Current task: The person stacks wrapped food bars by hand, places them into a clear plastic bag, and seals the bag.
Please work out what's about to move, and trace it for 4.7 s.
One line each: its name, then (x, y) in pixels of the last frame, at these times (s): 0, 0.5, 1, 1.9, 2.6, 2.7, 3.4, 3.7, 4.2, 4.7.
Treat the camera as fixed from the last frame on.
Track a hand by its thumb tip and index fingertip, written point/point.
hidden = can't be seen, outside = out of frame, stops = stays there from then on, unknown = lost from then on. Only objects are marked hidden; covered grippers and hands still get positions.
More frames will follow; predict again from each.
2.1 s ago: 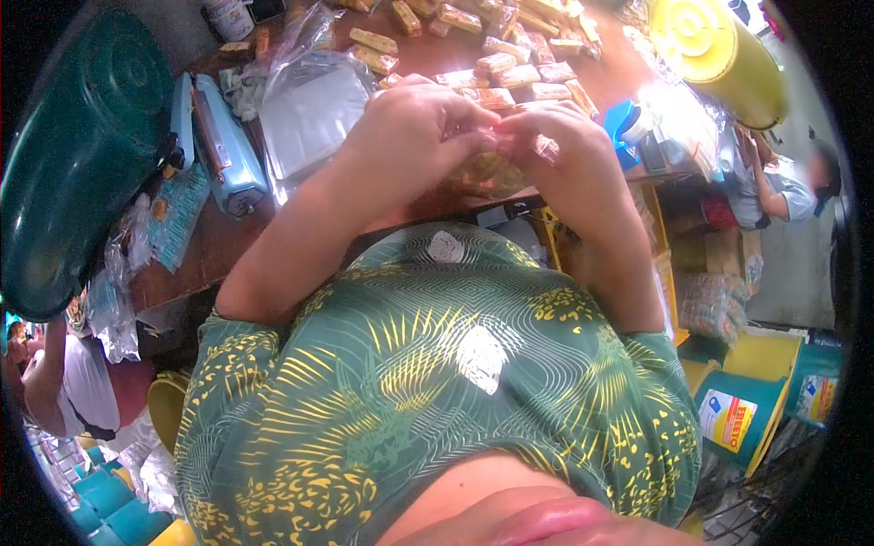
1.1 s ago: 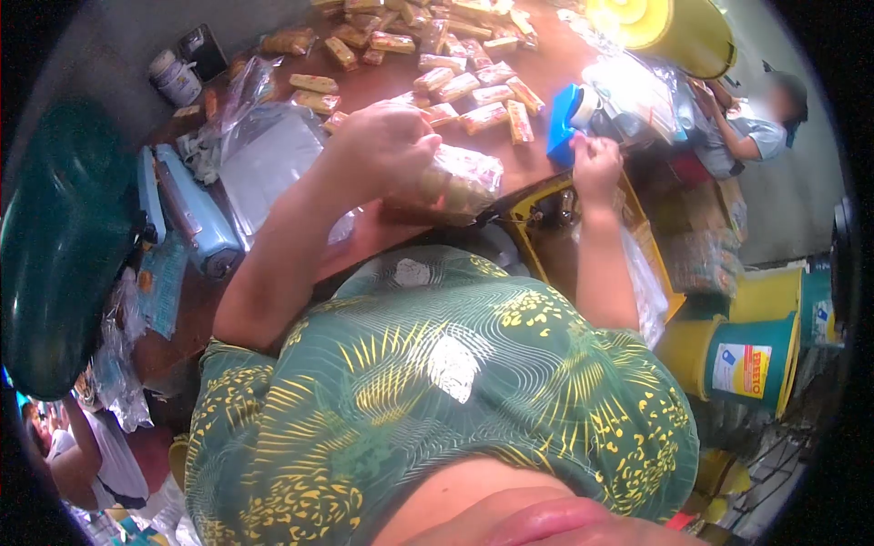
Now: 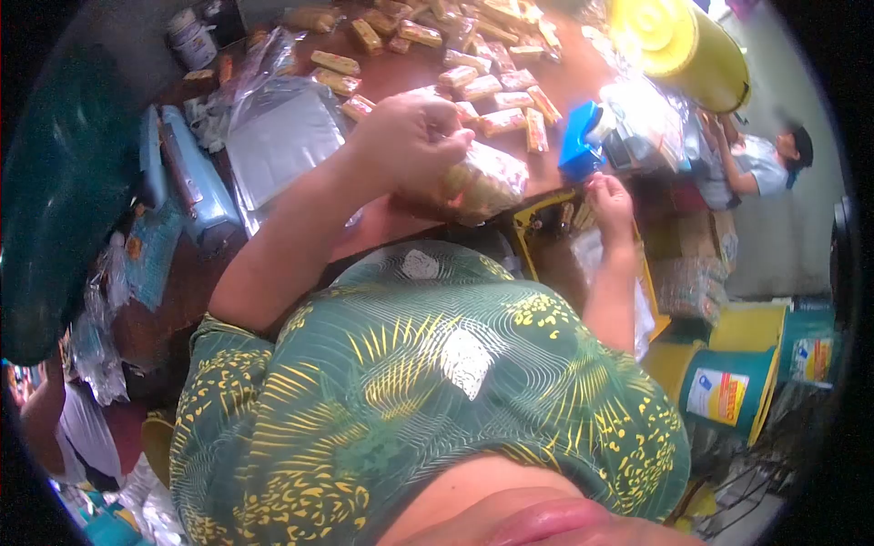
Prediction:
filled clear bag of food bars: (478, 180) (477, 181) (481, 173) (485, 178) (493, 181) (549, 205) hidden hidden hidden hidden
clear plastic bag: hidden hidden hidden hidden hidden hidden (304, 158) (305, 164) (311, 165) (324, 172)
left hand: (465, 134)/(443, 141) (461, 142)/(445, 145) (458, 123)/(450, 127) (443, 109)/(450, 116) (459, 207)/(460, 167) (456, 211)/(455, 181) (298, 172)/(284, 164) (300, 162)/(290, 162) (290, 147)/(284, 140) (354, 179)/(336, 141)
right hand: (596, 171)/(589, 178) (474, 157)/(488, 155) (607, 144)/(596, 145) (454, 151)/(486, 141) (527, 202)/(530, 143) (564, 216)/(572, 162) (533, 209)/(534, 204) (398, 231)/(388, 215) (316, 169)/(281, 144) (309, 108)/(316, 100)

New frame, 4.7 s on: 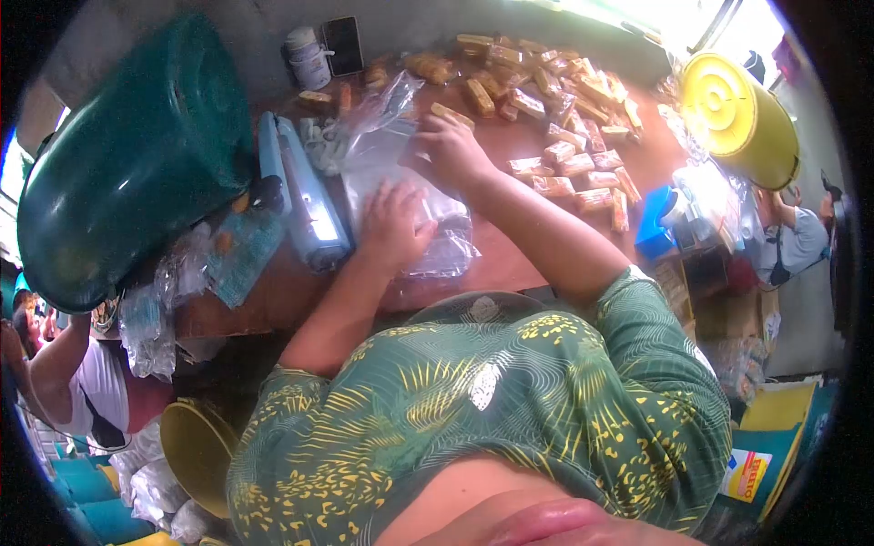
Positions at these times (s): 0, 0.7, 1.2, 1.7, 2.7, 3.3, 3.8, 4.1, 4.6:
clear plastic bag: (407, 212) (422, 209) (478, 254) (421, 119) (444, 137) (456, 136) (460, 136) (458, 135) (438, 164)
stack of wrapped food bars: hidden hidden hidden hidden hidden hidden (570, 92) (575, 88) (495, 207)
left hand: (431, 222)/(420, 188) (429, 240)/(394, 149) (490, 228)/(494, 202) (459, 205)/(455, 182) (452, 213)/(455, 195) (453, 206)/(459, 196) (455, 203)/(462, 192) (454, 203)/(461, 195) (472, 234)/(469, 178)
right hand: (406, 157)/(411, 152) (469, 212)/(465, 187) (492, 222)/(515, 220) (554, 115)/(565, 117) (606, 149)/(607, 128) (593, 89)/(594, 82) (556, 94)/(558, 92) (564, 101)/(567, 88) (507, 219)/(495, 192)

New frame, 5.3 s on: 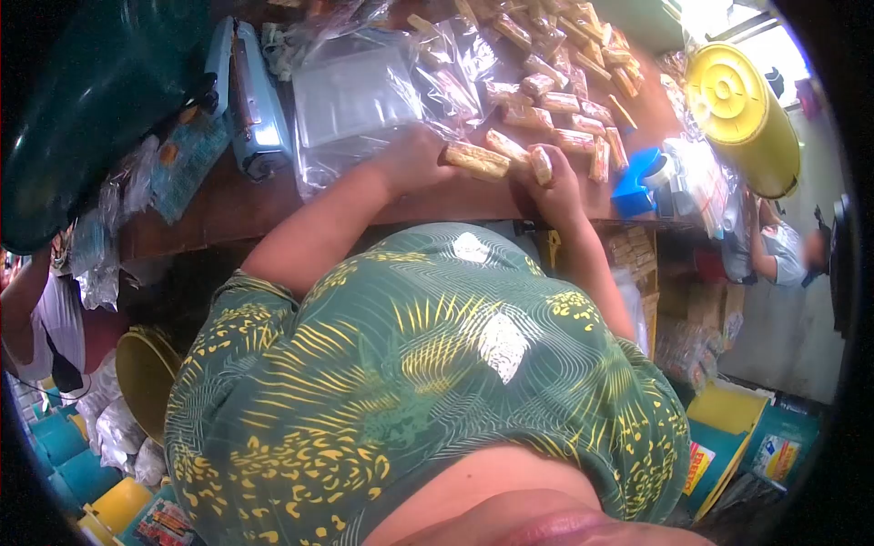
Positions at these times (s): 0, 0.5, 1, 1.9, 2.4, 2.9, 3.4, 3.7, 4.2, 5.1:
clear plastic bag: (451, 79) (450, 77) (434, 76) (425, 64) (443, 58) (446, 57) (446, 53) (444, 60) (455, 80) (443, 42)
stack of wrapped food bars: (485, 158) (480, 166) (473, 142) (469, 144) (470, 143) (472, 140) (473, 138) (472, 138) (486, 168) (468, 150)
left hand: (443, 168)/(458, 132) (456, 179)/(461, 144) (461, 168)/(454, 122) (461, 182)/(453, 103) (461, 183)/(459, 106) (464, 177)/(463, 101) (466, 174)/(469, 100) (464, 177)/(463, 101) (467, 208)/(483, 123) (443, 86)/(454, 68)
right hand: (520, 171)/(531, 152) (506, 176)/(512, 155) (535, 164)/(536, 144) (557, 104)/(557, 89) (578, 75)/(577, 77) (596, 58)/(604, 65) (570, 70)/(594, 67) (569, 78)/(591, 69) (519, 149)/(521, 137) (463, 190)/(485, 124)

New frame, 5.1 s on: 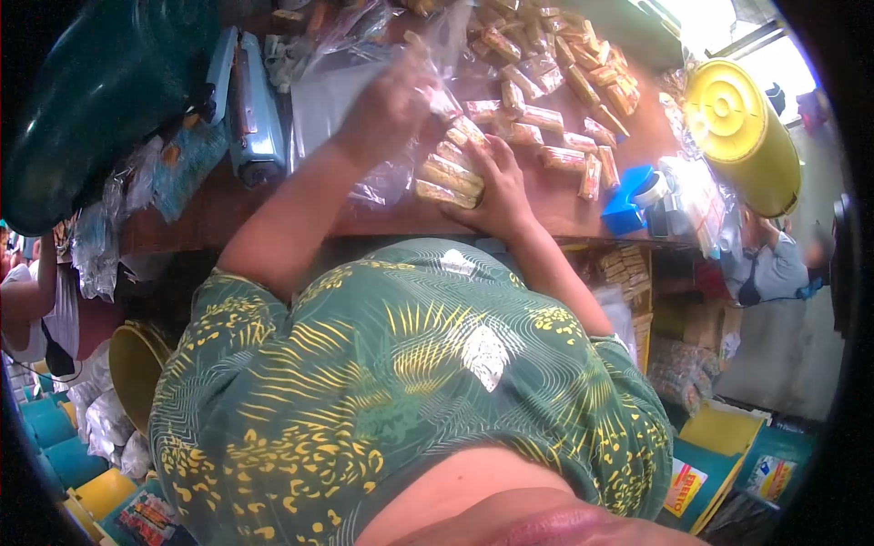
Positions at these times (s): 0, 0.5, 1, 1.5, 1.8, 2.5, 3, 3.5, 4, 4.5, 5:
clear plastic bag: (430, 61) (351, 81) (384, 96) stops
wrapped food bar: hidden hidden (466, 160) (474, 166) (559, 126) hidden hidden hidden hidden hidden hidden
pair of wrapped food bars: hidden hidden hidden hidden (451, 187) (458, 180) (570, 102) hidden hidden hidden hidden
left hand: (428, 104)/(440, 86) (333, 91)/(340, 66) (437, 218)/(425, 116) (432, 207)/(424, 114) (435, 209)/(424, 112) (434, 201)/(419, 119) (432, 187)/(412, 114) (451, 204)/(448, 114) (451, 198)/(452, 126) (458, 199)/(455, 126) (458, 197)/(456, 125)
right hand: (448, 206)/(470, 142) (450, 209)/(474, 144) (499, 206)/(493, 175) (493, 190)/(502, 183) (563, 158)/(570, 157) (472, 194)/(483, 171) (574, 131)/(578, 118) (463, 157)/(468, 149) (572, 153)/(582, 142) (596, 123)/(596, 116) (581, 97)/(586, 90)

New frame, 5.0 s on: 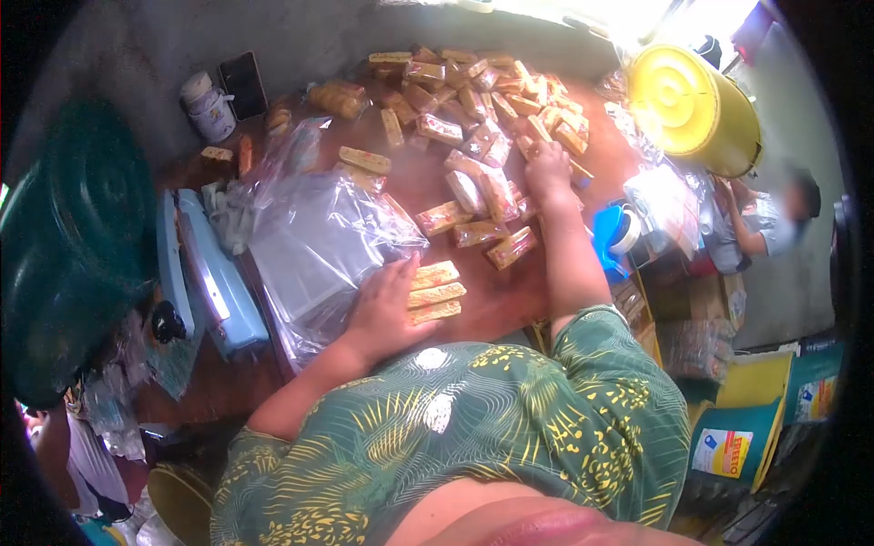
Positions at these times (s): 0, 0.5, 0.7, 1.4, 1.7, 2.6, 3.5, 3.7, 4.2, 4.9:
stack of wrapped food bars: (434, 292) (437, 294) (438, 294) (439, 293) (439, 293) (444, 298) (432, 287) (426, 280) (433, 273) (460, 303)
handful of wrapped food bars: hidden hidden (512, 135) (488, 128) (508, 131) (449, 188) (427, 269) (427, 264) (437, 260) hidden
left hand: (436, 323)/(414, 252) (439, 323)/(416, 254) (438, 323)/(416, 252) (437, 323)/(416, 251) (438, 323)/(417, 251) (442, 333)/(417, 252) (425, 323)/(426, 262) (355, 277)/(370, 250) (339, 241)/(343, 232) (312, 251)/(327, 224)
right hand: (531, 156)/(534, 147) (486, 161)/(498, 131) (499, 148)/(507, 133) (480, 133)/(476, 125) (507, 124)/(504, 111) (451, 207)/(448, 152) (436, 333)/(435, 267) (434, 327)/(438, 265) (437, 322)/(446, 263) (501, 358)/(447, 288)

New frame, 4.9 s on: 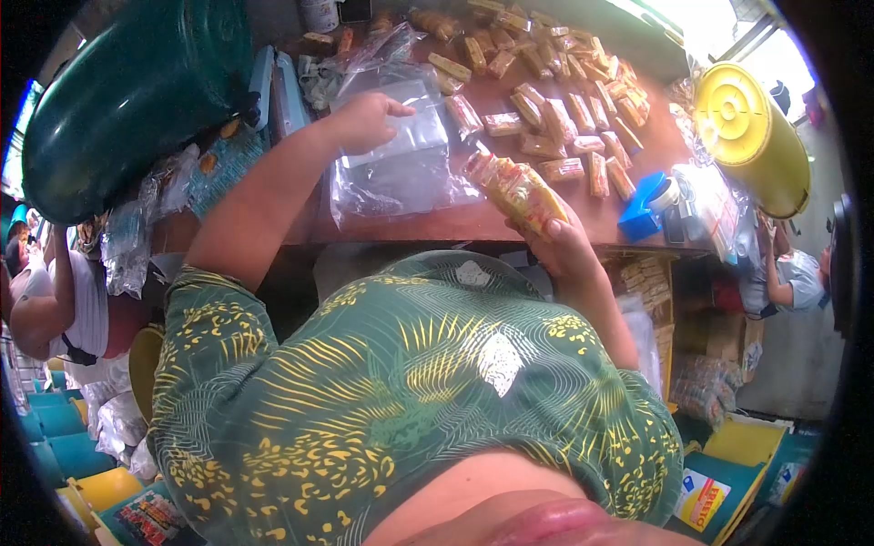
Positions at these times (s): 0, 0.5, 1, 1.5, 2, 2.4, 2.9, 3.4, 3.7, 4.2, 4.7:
clear plastic bag: (403, 126) (410, 49) (464, 113) (459, 151) (437, 155) (406, 126) (402, 129) (378, 123) stops
stack of wrapped food bars: (519, 194) (503, 199) (489, 168) (470, 169) (444, 125) (410, 133) (383, 105) (356, 94) (357, 103) stops
small stack of wrapped food bars: hidden hidden hidden hidden (561, 118) (561, 118) (561, 118) (556, 119) (549, 126) (504, 207) (518, 196)
wrapped food bar: (463, 116) (463, 116) (463, 116) (463, 116) (463, 116) (463, 116) (463, 116) (463, 116) (470, 120) (487, 160) (521, 190)
left hand: (392, 126)/(411, 108) (407, 93)/(414, 72) (433, 183)/(449, 142) (433, 184)/(443, 140) (427, 158)/(450, 106) (424, 188)/(446, 134) (443, 211)/(474, 168) (378, 133)/(393, 102) (465, 121)/(468, 98) (489, 176)/(477, 154) (507, 220)/(510, 180)
right hand: (558, 220)/(512, 172) (544, 231)/(496, 179) (542, 191)/(481, 143) (471, 197)/(483, 155) (437, 168)/(435, 133) (432, 160)/(435, 127) (392, 142)/(388, 118) (543, 128)/(549, 110) (565, 141)/(564, 127) (517, 227)/(525, 203) (570, 180)/(564, 161)

